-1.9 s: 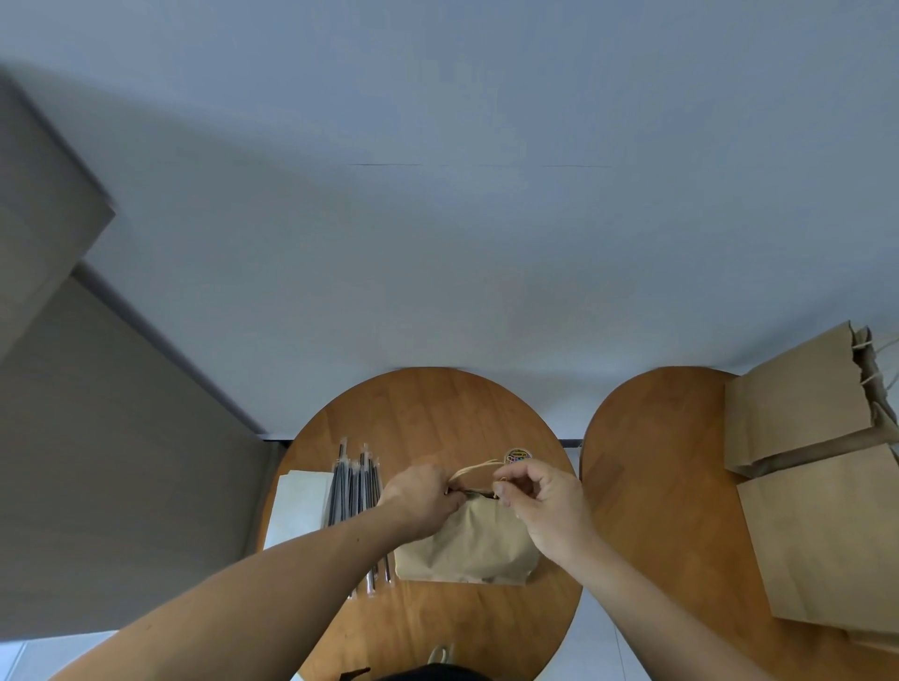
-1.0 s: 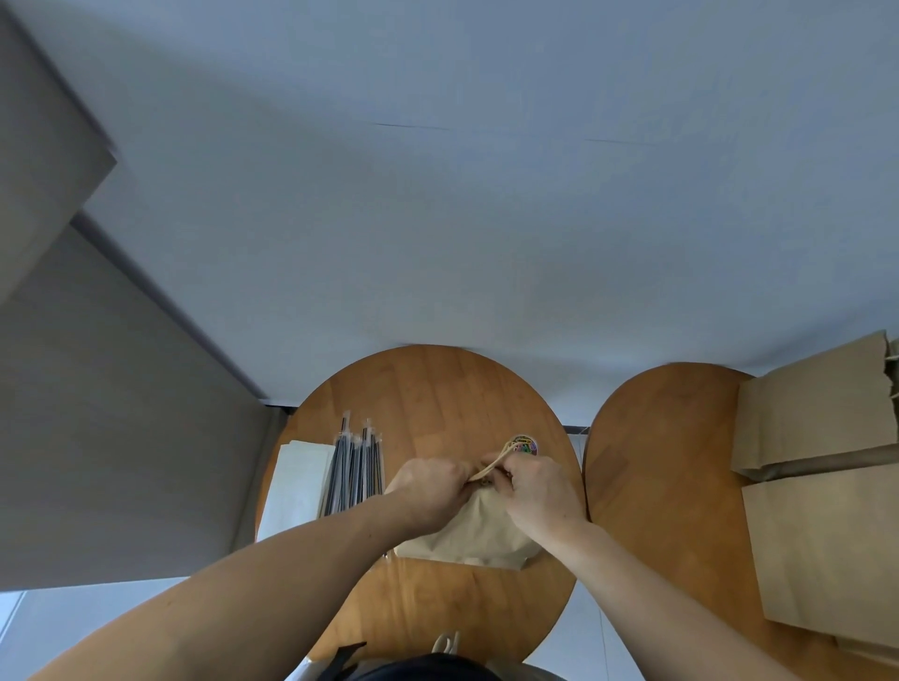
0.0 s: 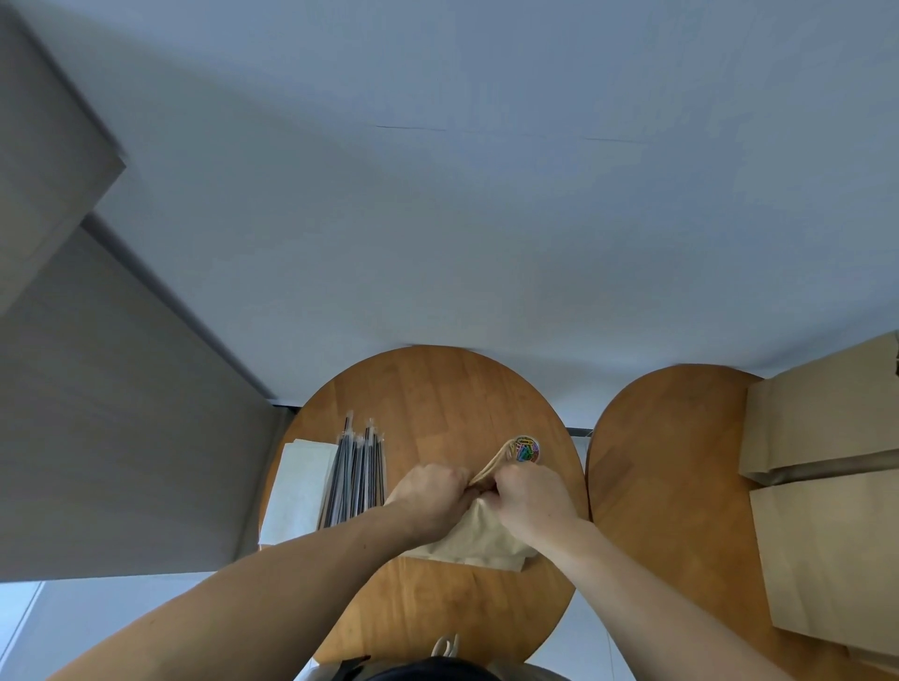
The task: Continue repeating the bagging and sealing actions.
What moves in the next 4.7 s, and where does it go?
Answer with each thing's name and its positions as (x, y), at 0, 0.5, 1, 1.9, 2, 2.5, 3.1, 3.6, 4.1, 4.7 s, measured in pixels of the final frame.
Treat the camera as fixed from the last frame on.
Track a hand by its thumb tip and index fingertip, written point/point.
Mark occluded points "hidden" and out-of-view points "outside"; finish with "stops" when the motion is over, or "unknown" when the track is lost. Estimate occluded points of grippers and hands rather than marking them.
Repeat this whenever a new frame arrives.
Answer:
brown paper bag: (475, 531) (472, 529) (470, 527) (408, 373) (393, 349) (199, 196) outside outside outside outside
yellow paper clip: hidden (480, 497) (476, 496) (401, 292) (373, 253) outside hidden hidden hidden outside
left hand: (475, 481)/(461, 490) (442, 512)/(444, 460) (414, 501)/(422, 499) (293, 314)/(303, 323) (250, 280)/(266, 295) outside unknown
right hand: (478, 485)/(495, 501) (518, 494)/(529, 466) (529, 520)/(534, 520) (502, 340)/(507, 372) (483, 303)/(501, 348) outside/(203, 70) unknown

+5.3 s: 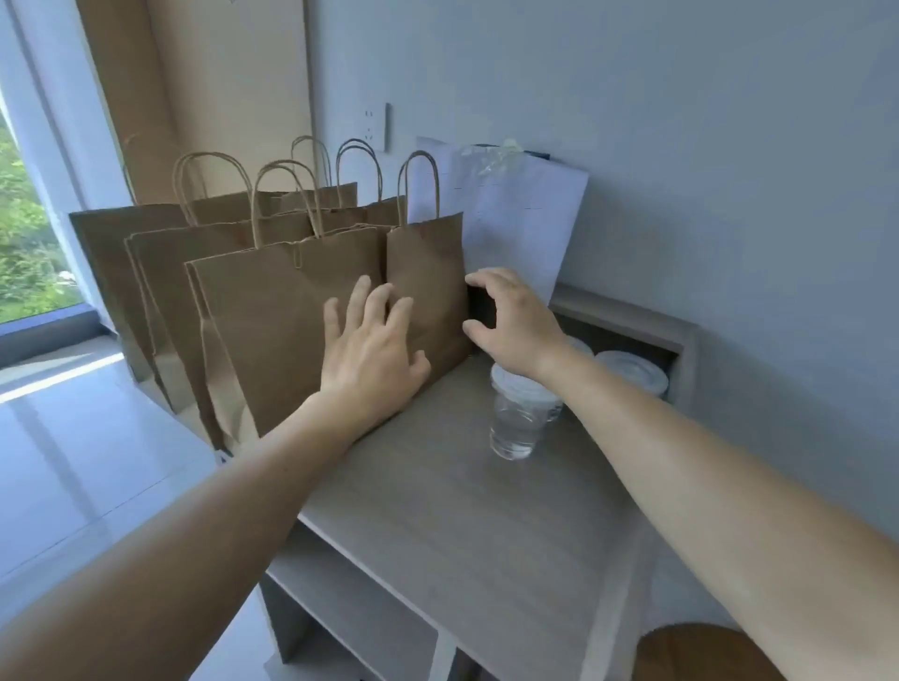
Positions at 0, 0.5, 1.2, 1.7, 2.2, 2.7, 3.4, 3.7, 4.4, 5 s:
left hand: (418, 350)/(403, 299) (802, 424)/(770, 358) outside outside outside outside outside outside outside outside
right hand: (467, 322)/(468, 279) (887, 467)/(895, 408) outside outside unknown

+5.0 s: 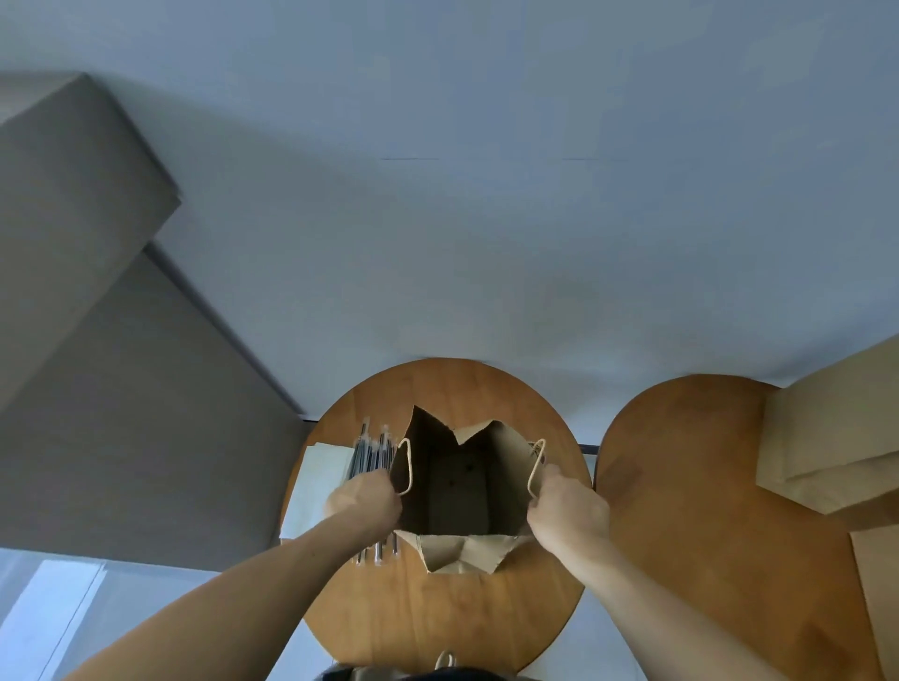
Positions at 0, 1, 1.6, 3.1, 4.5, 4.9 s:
brown paper bag: (464, 494) (396, 480) (396, 480) (396, 480) (396, 480) (428, 493)
clear lidded plastic cup: hidden hidden outside outside (450, 347) (448, 376)
left hand: (389, 490)/(389, 494) (362, 427)/(367, 392) (172, 268)/(153, 221) outside (403, 456)/(407, 405) (448, 492)/(426, 485)
right hand: (530, 492)/(540, 476) (415, 388)/(429, 364) (245, 276)/(262, 245) outside (429, 359)/(469, 282) (429, 392)/(468, 329)

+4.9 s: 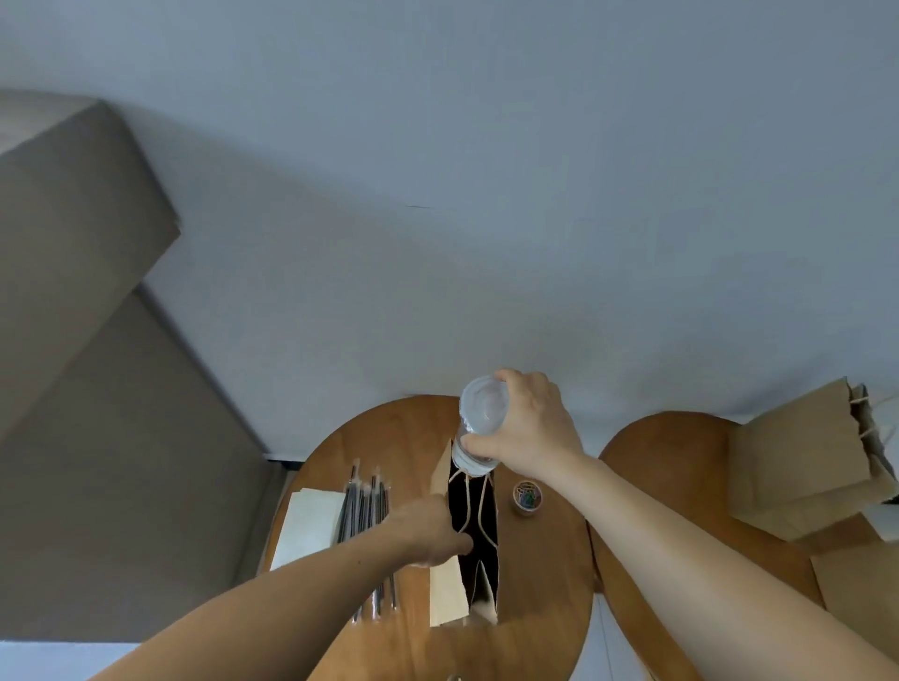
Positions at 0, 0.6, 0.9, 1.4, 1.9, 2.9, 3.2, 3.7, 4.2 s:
brown paper bag: (465, 545) (485, 544) (481, 545) (483, 541) (496, 533) (474, 546) stops
clear lidded plastic cup: (479, 423) (481, 498) (461, 515) (457, 528) (450, 539) (472, 539) stops
left hand: (471, 541)/(445, 534) (435, 521)/(434, 549) (428, 525)/(429, 545) (425, 530)/(426, 541) (439, 530)/(432, 533) (419, 532)/(415, 460) (304, 500)/(302, 470) (271, 530)/(263, 521) (269, 535)/(263, 531)
right hand: (462, 439)/(495, 375) (493, 539)/(460, 458) (472, 547)/(454, 472) (457, 546)/(463, 489) (451, 560)/(462, 501) (454, 429)/(466, 407) (358, 449)/(367, 459) (314, 543)/(326, 557) (320, 549)/(330, 565)

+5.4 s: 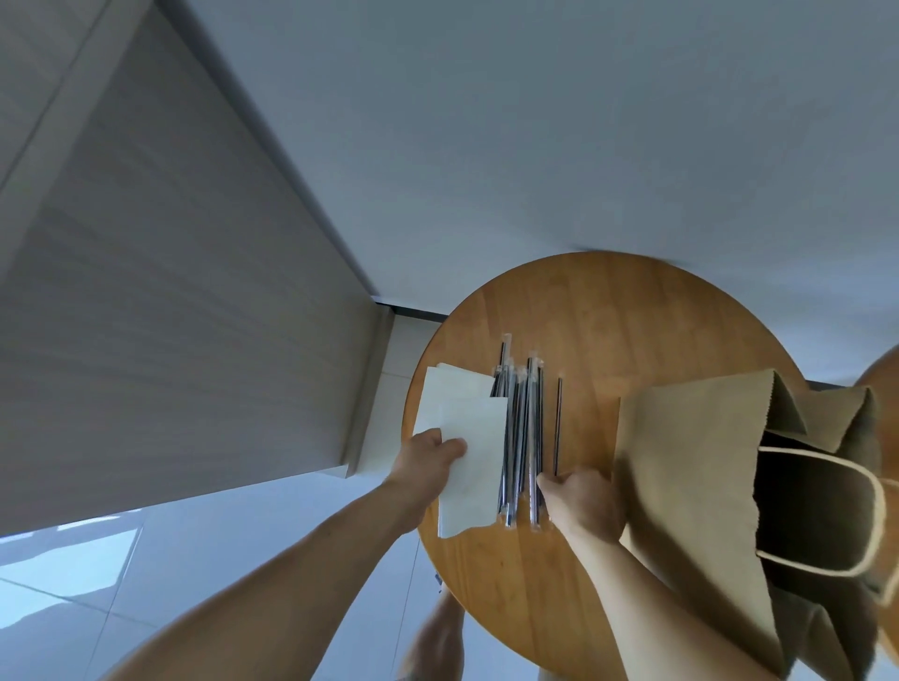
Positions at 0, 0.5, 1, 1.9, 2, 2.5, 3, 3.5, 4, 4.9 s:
brown paper bag: (744, 506) (744, 506) (744, 506) (744, 506) (744, 506) (754, 527) (760, 537) (776, 528) (766, 526) (742, 515)
white paper napkin: (473, 463) (534, 398) (682, 369) outside outside (826, 404) (732, 473) (760, 493) (713, 519) (787, 539)
wrapped black straw: (558, 438) (547, 397) (729, 435) outside outside (893, 438) (752, 490) (774, 480) (710, 512) (780, 544)
left hand: (461, 437)/(462, 437) (530, 393)/(520, 408) (722, 371)/(721, 353) (858, 469)/(792, 370) (823, 557)/(737, 425) (727, 497)/(693, 499) (700, 506)/(717, 531) (721, 506)/(720, 521) (729, 512)/(718, 520) (760, 526)/(726, 487)
right hand: (542, 476)/(552, 502) (544, 475)/(549, 477) (706, 464)/(760, 416) outside outside (867, 432)/(853, 409) (748, 512)/(740, 518) (812, 537)/(810, 545) (689, 474)/(681, 472) (894, 421)/(880, 410)

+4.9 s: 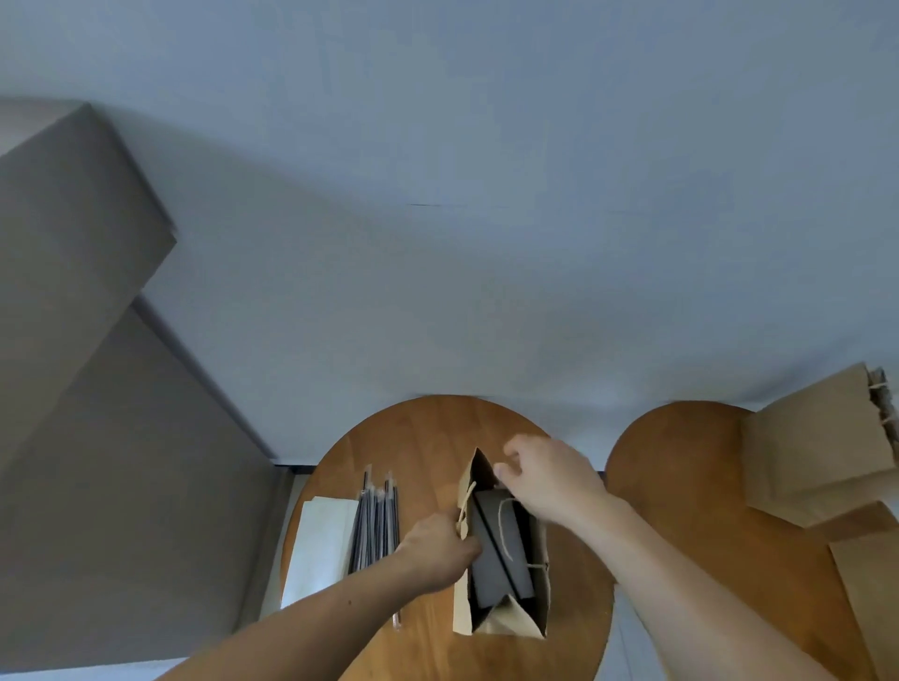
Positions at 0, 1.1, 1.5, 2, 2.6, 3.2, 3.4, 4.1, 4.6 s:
brown paper bag: (500, 550) (503, 549) (506, 587) (520, 579) (524, 551) (533, 550) (535, 549) (536, 560) (517, 582)
pale paper clip: hidden hidden hidden hidden hidden hidden hidden (554, 461) (548, 537)
left hand: (478, 540)/(470, 526) (486, 553)/(484, 562) (477, 555)/(475, 572) (509, 529)/(495, 540) (502, 505)/(487, 518) (499, 524)/(493, 533) (501, 523)/(497, 533) (501, 527)/(488, 543) (505, 532)/(488, 538)
right hand: (499, 458)/(507, 456) (528, 539)/(520, 503) (527, 540)/(532, 532) (534, 535)/(544, 544) (565, 485)/(559, 495) (537, 491)/(538, 496) (536, 492)/(536, 497) (549, 464)/(547, 455) (548, 543)/(549, 539)

